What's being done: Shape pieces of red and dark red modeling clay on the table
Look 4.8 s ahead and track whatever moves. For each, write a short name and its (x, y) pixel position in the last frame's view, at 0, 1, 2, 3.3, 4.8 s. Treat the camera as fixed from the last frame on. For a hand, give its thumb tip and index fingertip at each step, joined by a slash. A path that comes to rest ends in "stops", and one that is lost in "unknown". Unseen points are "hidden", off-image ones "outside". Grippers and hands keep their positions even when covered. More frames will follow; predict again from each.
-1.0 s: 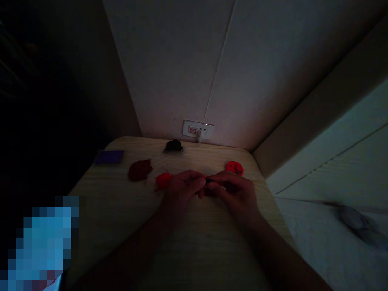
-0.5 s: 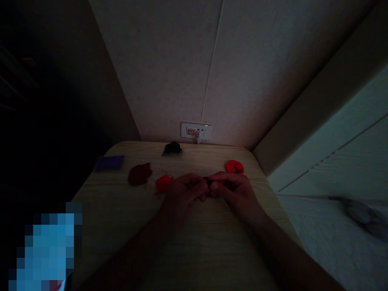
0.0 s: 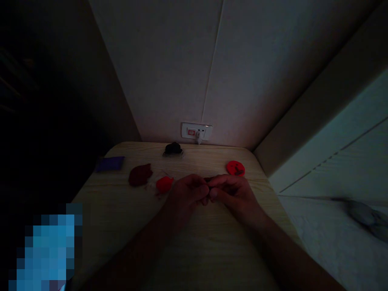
small dark clay piece: (210, 188) (209, 191) (212, 185) (221, 182) (220, 183)
left hand: (210, 186)/(205, 186) (208, 184)/(204, 186) (196, 176)/(204, 184) stops
right hand: (210, 193)/(208, 185) (210, 194)/(208, 186) (213, 186)/(210, 184) (223, 179)/(217, 181) (223, 178)/(216, 187)

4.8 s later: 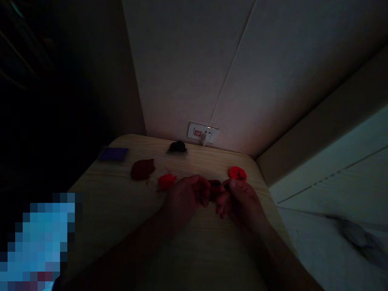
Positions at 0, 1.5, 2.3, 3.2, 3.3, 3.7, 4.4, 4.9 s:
small dark clay piece: (227, 187) (212, 187) stops
left hand: (199, 177)/(208, 186) (207, 182)/(208, 189) (213, 182)/(209, 192) (212, 186)/(209, 186) (212, 187)/(209, 185) (212, 186)/(208, 184) (215, 191)/(211, 184) (215, 188)/(211, 184)
right hand: (231, 182)/(221, 190) (210, 194)/(212, 186) (212, 191)/(213, 186) (212, 193)/(211, 186) (213, 192)/(210, 186) (214, 192)/(212, 186) (214, 189)/(210, 186) (217, 186)/(213, 188)

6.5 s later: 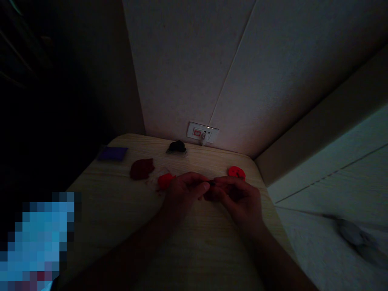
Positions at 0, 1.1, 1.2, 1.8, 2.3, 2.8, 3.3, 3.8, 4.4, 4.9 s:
small dark clay piece: (212, 184) (212, 186) (213, 186) (216, 191) (216, 194) (218, 202) (218, 205) stops
left hand: (210, 185)/(206, 182) (212, 186)/(208, 184) (213, 187)/(209, 184) (215, 191)/(208, 189) (216, 193)/(208, 191) (219, 205)/(206, 198) (219, 208)/(207, 202) (219, 210)/(208, 202) (220, 219)/(207, 204) (217, 209)/(211, 202)
right hand: (213, 190)/(214, 182) (212, 191)/(214, 182) (213, 192)/(214, 183) (219, 192)/(214, 187) (218, 195)/(214, 190) (220, 206)/(216, 203) (218, 210)/(216, 206) (217, 215)/(214, 209) (219, 213)/(215, 204) (223, 212)/(216, 205)

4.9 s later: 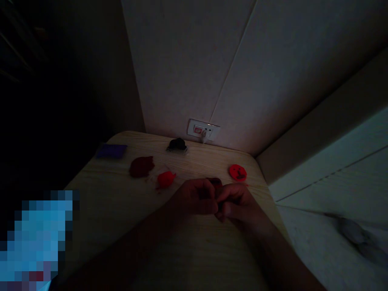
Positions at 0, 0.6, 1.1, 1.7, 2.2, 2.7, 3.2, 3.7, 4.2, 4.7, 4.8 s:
small dark clay piece: (219, 206) (219, 200) (219, 202) (215, 195) (214, 187) (214, 187) (212, 187) (210, 189) stops
left hand: (219, 208)/(212, 201) (222, 206)/(209, 198) (220, 203)/(210, 199) (213, 190)/(209, 195) (214, 187)/(209, 187) (215, 188)/(210, 184) (198, 173)/(200, 180) (202, 194)/(207, 181) stops
right hand: (224, 211)/(217, 204) (221, 204)/(216, 200) (220, 206)/(215, 201) (217, 202)/(216, 192) (212, 197)/(215, 186) (217, 188)/(215, 187) (215, 188)/(212, 193) (215, 193)/(210, 196) stops

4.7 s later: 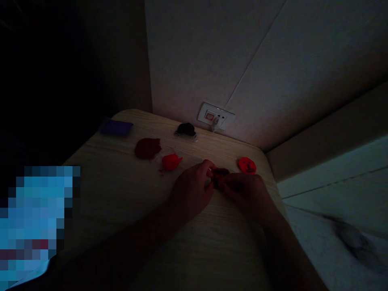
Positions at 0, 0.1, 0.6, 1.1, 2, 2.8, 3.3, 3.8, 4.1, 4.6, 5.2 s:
bright red clay lump: (170, 162) (170, 162) (170, 162) (170, 162) (170, 162) (170, 162) (170, 162) (170, 162) (175, 161) (162, 155) (217, 163)
left hand: (210, 184)/(216, 172) (210, 184)/(216, 172) (209, 185)/(216, 172) (209, 185)/(216, 172) (210, 186)/(216, 173) (207, 178)/(213, 169) (207, 185)/(215, 171) (205, 163)/(210, 156) (180, 155)/(182, 147) (173, 159)/(167, 151) (230, 160)/(229, 163)
right hand: (221, 185)/(218, 187) (221, 185)/(217, 187) (220, 187)/(215, 184) (220, 187)/(215, 183) (220, 187)/(215, 185) (240, 169)/(235, 177) (242, 169)/(237, 178) (242, 166)/(240, 180) (240, 167)/(239, 184) (241, 165)/(241, 182) (239, 177)/(230, 164)

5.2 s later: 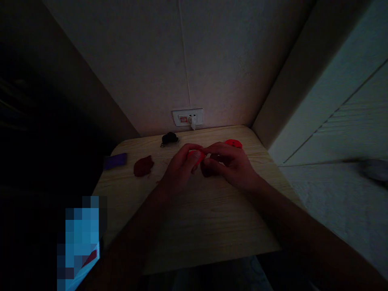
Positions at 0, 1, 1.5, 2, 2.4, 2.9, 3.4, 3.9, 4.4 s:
bright red clay lump: (195, 157) (196, 160) (196, 161) (176, 155) (162, 163) (161, 173) stops
black clay lump: (170, 138) (170, 138) (170, 138) (170, 138) (170, 138) (170, 138) (174, 137) (194, 162) (192, 166)
left hand: (199, 151)/(204, 153) (203, 165)/(200, 151) (194, 160)/(200, 155) (171, 152)/(182, 152) (166, 164)/(164, 159) (165, 141)/(163, 136) (173, 141)/(174, 132) (205, 162)/(206, 158) (200, 166)/(199, 158)
right hand: (205, 162)/(200, 154) (202, 164)/(200, 156) (201, 165)/(199, 156) (216, 146)/(213, 145) (213, 151)/(210, 148) (212, 152)/(209, 148) (212, 154)/(209, 150) (206, 161)/(199, 156) (203, 165)/(199, 162)

